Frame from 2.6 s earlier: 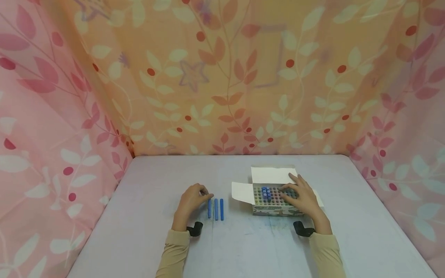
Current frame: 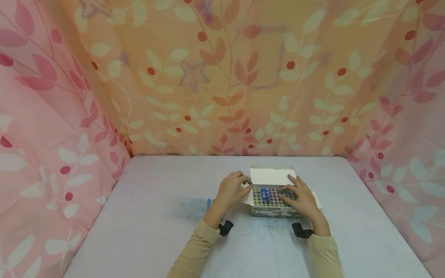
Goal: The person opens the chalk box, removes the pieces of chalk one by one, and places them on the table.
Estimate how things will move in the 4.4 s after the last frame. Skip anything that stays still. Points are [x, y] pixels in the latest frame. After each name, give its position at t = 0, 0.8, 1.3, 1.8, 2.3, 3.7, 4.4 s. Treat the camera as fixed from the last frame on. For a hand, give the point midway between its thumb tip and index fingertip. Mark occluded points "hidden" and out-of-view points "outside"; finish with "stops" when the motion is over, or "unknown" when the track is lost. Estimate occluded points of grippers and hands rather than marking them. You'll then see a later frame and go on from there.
light blue chalk stick: hidden hidden hidden hidden [268, 189] [255, 188] [238, 194]
left hand: [251, 188] [266, 190] [267, 190] [267, 191] [268, 186] [253, 183] [236, 187]

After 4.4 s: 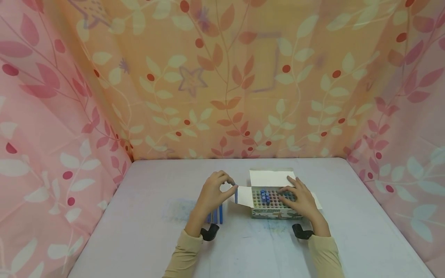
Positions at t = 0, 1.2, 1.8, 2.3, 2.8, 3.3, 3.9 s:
light blue chalk stick: [236, 195] [206, 210] [203, 212] [202, 213] hidden hidden [203, 214]
left hand: [235, 188] [205, 199] [202, 202] [202, 203] [214, 192] [236, 187] [262, 193]

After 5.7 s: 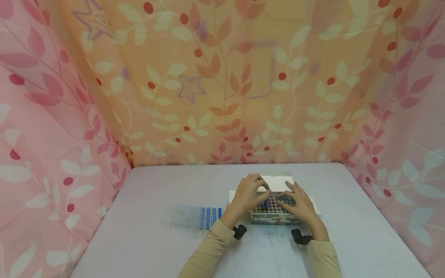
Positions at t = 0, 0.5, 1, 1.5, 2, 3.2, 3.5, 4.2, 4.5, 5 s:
medium blue chalk stick: [268, 196] [259, 194] [242, 199] [223, 202] [210, 205] [196, 217] stops
left hand: [268, 192] [258, 188] [239, 191] [220, 194] [208, 198] [195, 208] [196, 209] [195, 209] [196, 205] [218, 195]

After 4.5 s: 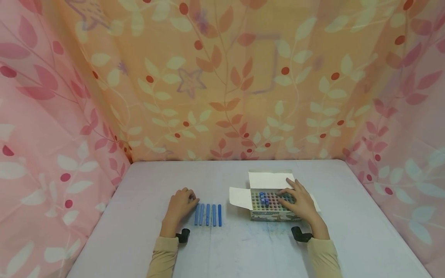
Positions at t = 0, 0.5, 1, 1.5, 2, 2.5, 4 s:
deep blue chalk stick: hidden hidden hidden hidden hidden [266, 200] [244, 196]
left hand: [196, 202] [218, 192] [250, 192] [264, 198] [267, 200] [268, 201] [244, 192]

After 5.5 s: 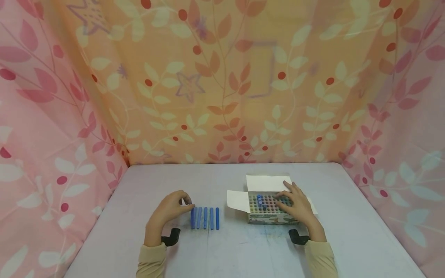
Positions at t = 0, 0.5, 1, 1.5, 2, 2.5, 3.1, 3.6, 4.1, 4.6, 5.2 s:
left hand: [191, 208] [189, 210] [189, 209] [190, 207] [200, 199] [216, 196] [234, 195] [253, 200] [263, 203] [265, 207] [266, 202]

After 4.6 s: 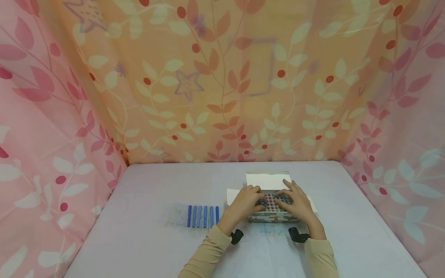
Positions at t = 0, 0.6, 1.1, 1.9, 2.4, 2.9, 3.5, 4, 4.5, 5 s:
dark gray-blue chalk stick: hidden [265, 199] [255, 197] [217, 198] [204, 203] [192, 210] [182, 218] stops
left hand: [265, 206] [266, 201] [254, 197] [214, 197] [202, 202] [189, 204] [180, 209] [182, 207] stops

